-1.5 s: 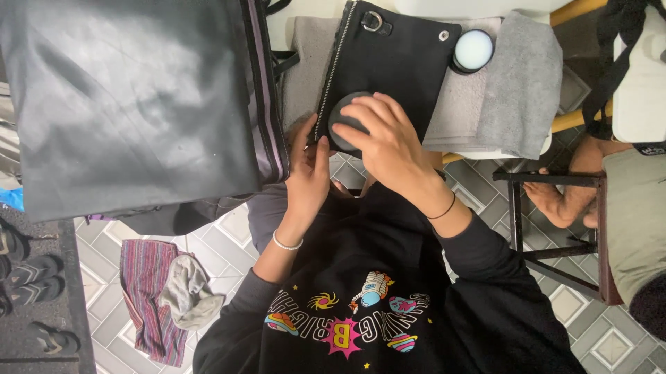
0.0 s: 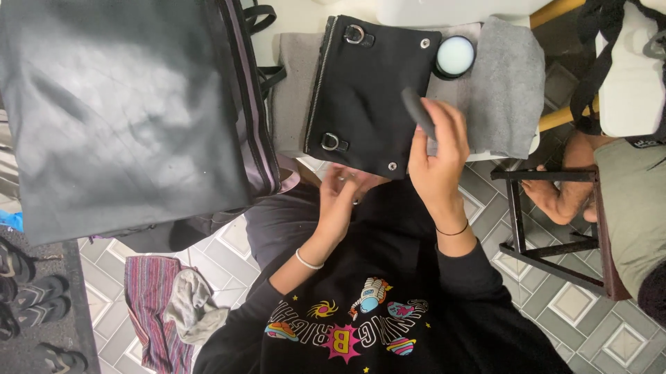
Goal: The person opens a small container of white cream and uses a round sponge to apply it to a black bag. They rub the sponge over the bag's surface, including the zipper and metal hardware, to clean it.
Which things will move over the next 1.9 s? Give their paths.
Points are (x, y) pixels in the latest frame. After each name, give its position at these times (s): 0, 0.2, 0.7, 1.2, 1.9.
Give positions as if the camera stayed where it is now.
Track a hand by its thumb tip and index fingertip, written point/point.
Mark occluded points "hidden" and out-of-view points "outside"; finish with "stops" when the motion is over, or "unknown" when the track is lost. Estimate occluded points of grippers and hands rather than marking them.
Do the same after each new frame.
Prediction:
small black zippered bag: (369, 96) (368, 97) (358, 109) (353, 116) (345, 107)
round dark gray sponge: (418, 113) (431, 118) (458, 105) (450, 103) (404, 73)
left hand: (357, 174)/(349, 172) (369, 161)/(372, 168) (317, 158)/(324, 156) (359, 172)/(330, 143) (309, 145)/(320, 129)
right hand: (426, 120)/(422, 98) (431, 126)/(436, 114) (456, 113)/(469, 94) (452, 111)/(466, 89) (412, 81)/(395, 66)

